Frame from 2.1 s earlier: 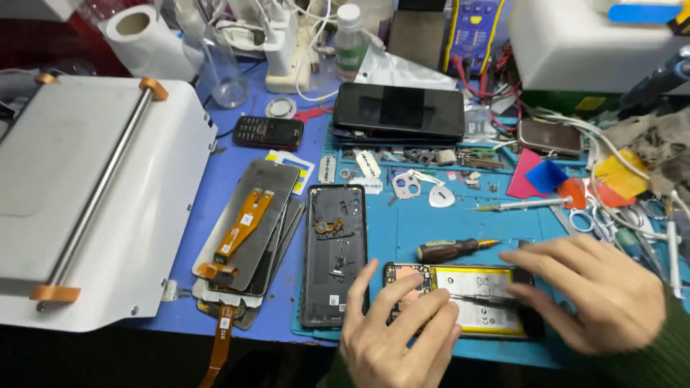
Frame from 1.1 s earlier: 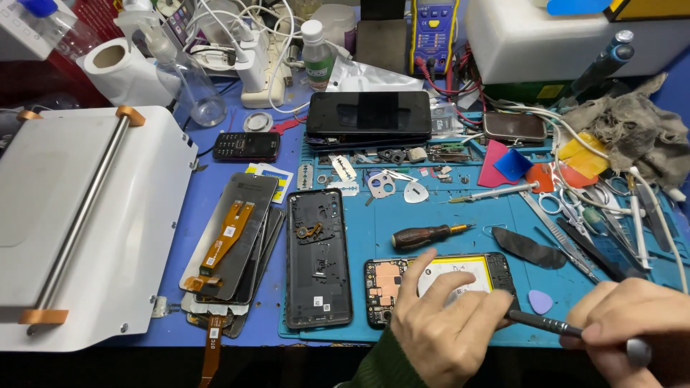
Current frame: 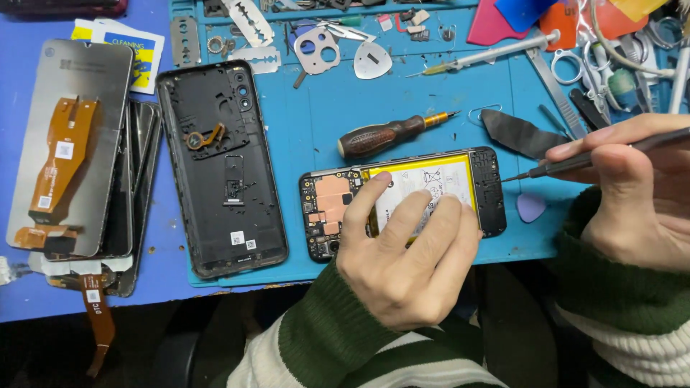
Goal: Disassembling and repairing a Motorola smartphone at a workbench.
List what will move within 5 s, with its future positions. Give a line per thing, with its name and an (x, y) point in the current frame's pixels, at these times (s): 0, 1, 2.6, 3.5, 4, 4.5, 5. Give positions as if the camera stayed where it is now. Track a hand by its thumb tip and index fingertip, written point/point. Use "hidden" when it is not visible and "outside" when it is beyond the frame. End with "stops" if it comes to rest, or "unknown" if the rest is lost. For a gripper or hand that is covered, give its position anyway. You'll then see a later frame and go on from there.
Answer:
black precision screwdriver: (604, 156) (584, 165) (644, 132) (559, 187) stops
metal pry spudger: hidden hidden hidden hidden (636, 231) (596, 250) (565, 247)
black speaker cover plate: (488, 192) (488, 192) (488, 192) (488, 192) (493, 196) (485, 207) (473, 194)
left hand: (465, 208)/(463, 219) (461, 208)/(461, 215) (464, 207)/(464, 216) (469, 217)/(464, 225) (478, 244)/(471, 176) (470, 243)/(478, 165) (481, 233)/(450, 175)
right hand: (617, 127)/(596, 140) (615, 147)/(586, 150) (614, 142)/(616, 100) (612, 186)/(606, 154) (669, 221)/(637, 211) (563, 238)/(583, 233) (540, 238)/(551, 238)

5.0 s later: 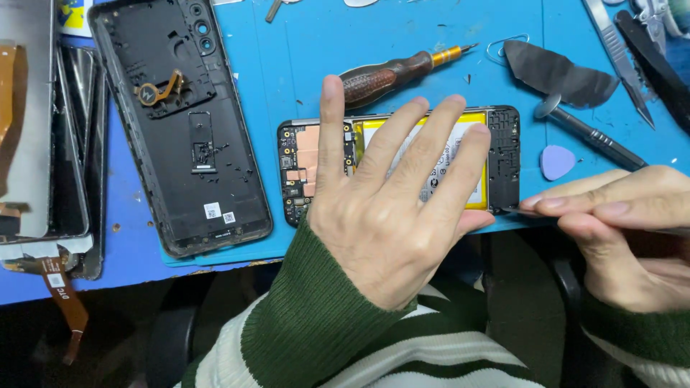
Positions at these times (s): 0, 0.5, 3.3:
opened Motorola phone: (399, 166) (397, 168) (385, 210)
black speaker cover plate: (503, 158) (501, 162) (101, 81)
left hand: (510, 207)/(476, 134) (505, 207)/(472, 136) (60, 78)/outside
right hand: (581, 211)/(596, 212) (550, 204)/(532, 217) unknown

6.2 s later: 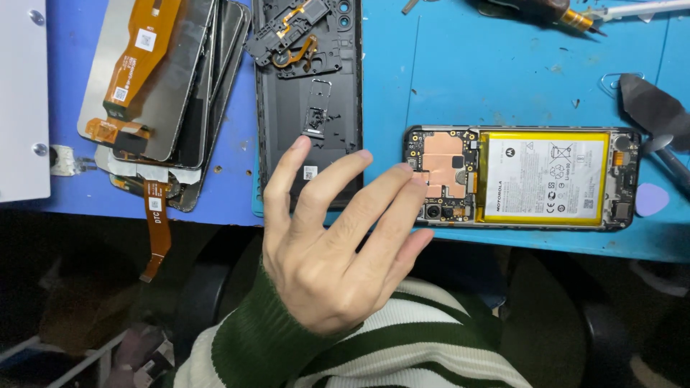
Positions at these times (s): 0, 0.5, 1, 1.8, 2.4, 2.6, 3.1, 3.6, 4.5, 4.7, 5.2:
metal pry spudger: hidden hidden (553, 280) (452, 289) (452, 285) (449, 286) (441, 289) (436, 290) (446, 292) (450, 290) (454, 291)
left hand: (427, 224)/(419, 186) (448, 227)/(423, 175) (448, 233)/(428, 187) (452, 255)/(410, 121) (442, 248)/(420, 122) (440, 247)/(421, 123) (440, 236)/(431, 132) (430, 249)/(431, 130) (434, 248)/(425, 135) (430, 248)/(425, 135) (442, 212)/(451, 200)

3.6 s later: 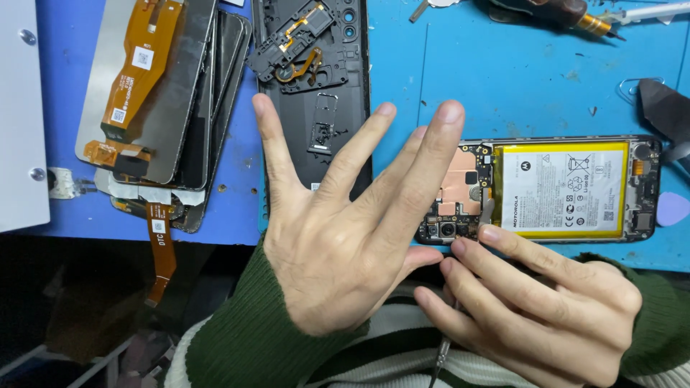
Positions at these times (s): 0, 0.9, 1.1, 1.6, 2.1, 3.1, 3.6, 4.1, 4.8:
opened Motorola phone: (537, 191) (537, 191) (537, 191) (537, 191) (537, 191) (537, 191) (537, 191) (562, 188) (578, 196)
metal pry spudger: (457, 302) (468, 306) (473, 304) (477, 303) (489, 302) hidden hidden outside outside
left hand: (447, 254)/(451, 129) (450, 253)/(445, 135) (446, 252)/(445, 136) (464, 220)/(473, 206) (482, 223)/(486, 207) (374, 236)/(342, 167) (467, 266)/(497, 102) (467, 241)/(503, 125) outside
right hand: (451, 301)/(423, 290) (462, 310)/(430, 301) (466, 314)/(431, 301) (470, 314)/(433, 307) (464, 336)/(443, 330) unknown

